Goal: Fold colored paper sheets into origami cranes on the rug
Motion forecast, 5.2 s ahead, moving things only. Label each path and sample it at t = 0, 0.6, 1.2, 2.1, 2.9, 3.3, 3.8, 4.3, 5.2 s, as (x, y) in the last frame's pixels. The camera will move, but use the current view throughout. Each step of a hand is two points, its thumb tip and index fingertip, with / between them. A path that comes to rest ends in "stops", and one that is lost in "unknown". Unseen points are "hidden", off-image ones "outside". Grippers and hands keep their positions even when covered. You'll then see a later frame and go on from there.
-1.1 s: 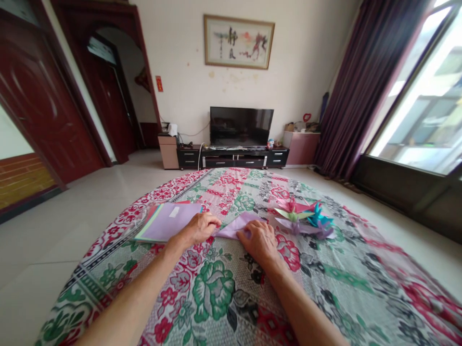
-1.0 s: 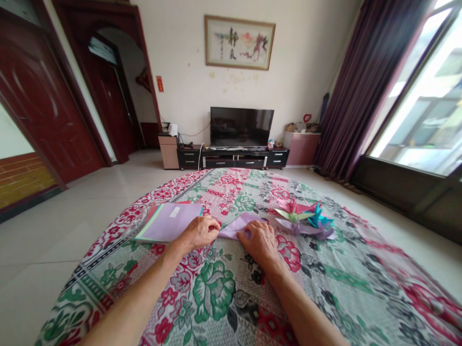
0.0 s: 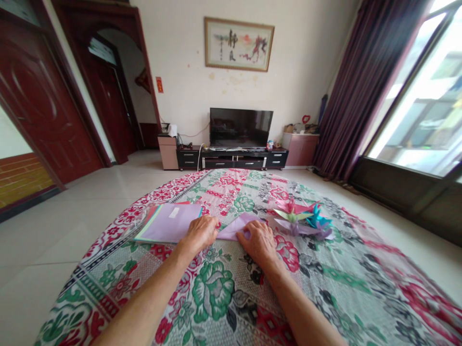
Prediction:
left hand: (216, 228)/(217, 226) (253, 264)/(240, 230) (248, 264)/(237, 231) (247, 266)/(238, 234) (247, 266)/(239, 234) (240, 268)/(238, 237) (232, 231)/(232, 223) (220, 221)/(224, 215) (219, 223)/(214, 204)
right hand: (240, 232)/(244, 232) (241, 231)/(244, 232) (243, 231)/(245, 232) (248, 237)/(248, 232) (248, 236)/(253, 232) (249, 237)/(253, 232) (248, 236)/(251, 227) (243, 240)/(243, 232) (248, 238)/(242, 239)

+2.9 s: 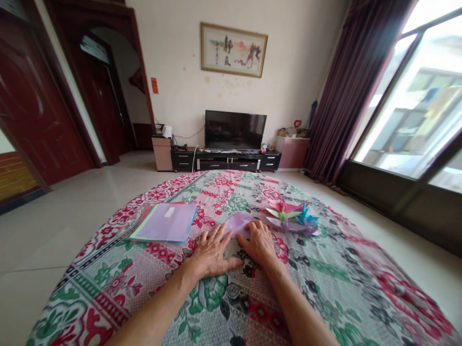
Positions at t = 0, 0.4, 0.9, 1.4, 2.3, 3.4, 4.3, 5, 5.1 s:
lilac origami paper sheet: (238, 223) (237, 224) (237, 224) (230, 218) stops
left hand: (240, 261)/(233, 232) (233, 263)/(232, 235) (226, 229)/(226, 222) (215, 220)/(218, 215) (213, 221)/(209, 203) (209, 224)/(217, 219) (214, 228)/(229, 226) (224, 226)/(223, 226) (219, 224)/(222, 220)
right hand: (241, 233)/(246, 229) (242, 234)/(246, 230) (241, 234)/(244, 225) (236, 237)/(237, 230) (241, 235)/(235, 237) (237, 239)/(234, 238) (236, 235)/(233, 236) (243, 230)/(242, 217) (243, 230)/(240, 216)

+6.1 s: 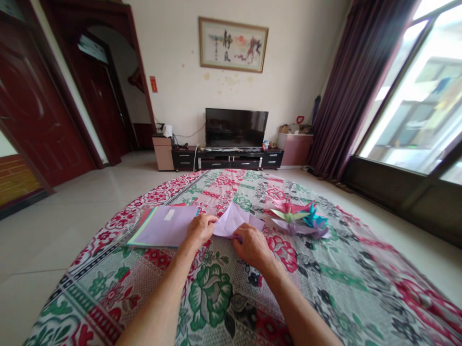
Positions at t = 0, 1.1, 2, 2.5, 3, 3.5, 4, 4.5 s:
lilac origami paper sheet: (233, 219) (233, 224) (234, 226) (237, 226) (242, 224) (243, 225) (239, 227) (232, 230)
left hand: (211, 225)/(218, 221) (213, 227)/(222, 227) (219, 231)/(220, 234) (221, 236)/(231, 230) (234, 233)/(243, 234) (235, 233)/(244, 231) (227, 232)/(236, 230) (221, 235)/(227, 234)
right hand: (237, 239)/(234, 242) (238, 236)/(235, 226) (245, 230)/(244, 219) (244, 230)/(244, 222) (244, 229)/(246, 223) (249, 229)/(247, 229) (247, 228)/(243, 228) (242, 229)/(238, 226)

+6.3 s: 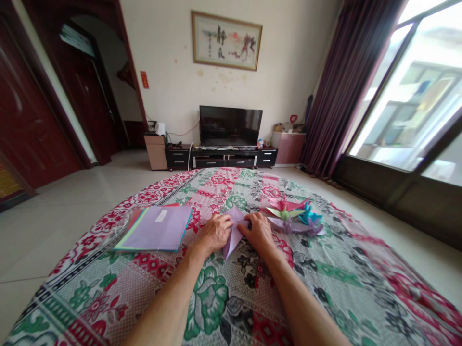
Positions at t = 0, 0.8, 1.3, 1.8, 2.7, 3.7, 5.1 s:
right hand: (241, 224)/(244, 220) (236, 237)/(238, 229) (231, 246)/(235, 232) (231, 253)/(233, 240) (232, 261)/(226, 260) (231, 264)/(225, 265) (235, 263)/(224, 264)

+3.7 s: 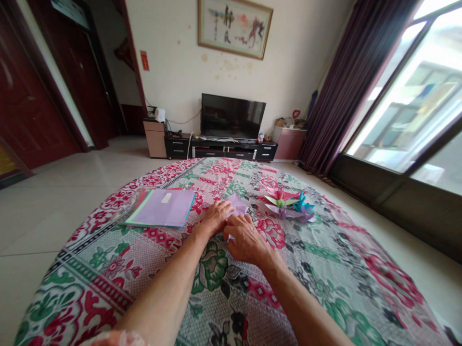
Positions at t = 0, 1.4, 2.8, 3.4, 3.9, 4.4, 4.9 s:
right hand: (231, 241)/(226, 241) (234, 240)/(225, 241) (244, 230)/(234, 229) (241, 220)/(241, 218) (246, 209)/(246, 211) (250, 205)/(249, 206) (250, 208)/(247, 206)

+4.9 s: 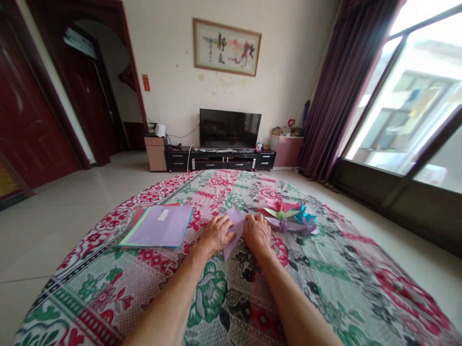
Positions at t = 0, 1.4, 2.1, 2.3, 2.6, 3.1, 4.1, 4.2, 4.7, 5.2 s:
lilac origami paper sheet: (235, 227) (226, 228) (228, 215) (227, 217) (226, 219) (227, 219) (230, 220) stops
left hand: (234, 233)/(236, 225) (209, 220)/(217, 213) (211, 217)/(212, 207) (206, 216)/(210, 206) (205, 221)/(216, 215) (206, 224)/(218, 220) (210, 228)/(219, 231) (210, 229)/(219, 231) (215, 221)/(220, 207) (216, 223)/(222, 223)
right hand: (249, 222)/(246, 220) (237, 232)/(236, 237) (231, 239)/(229, 234) (239, 234)/(233, 234) (245, 235)/(236, 235) (231, 238)/(229, 237) (249, 232)/(243, 227) (249, 235)/(245, 223) (251, 234)/(244, 224) (250, 229)/(248, 216)

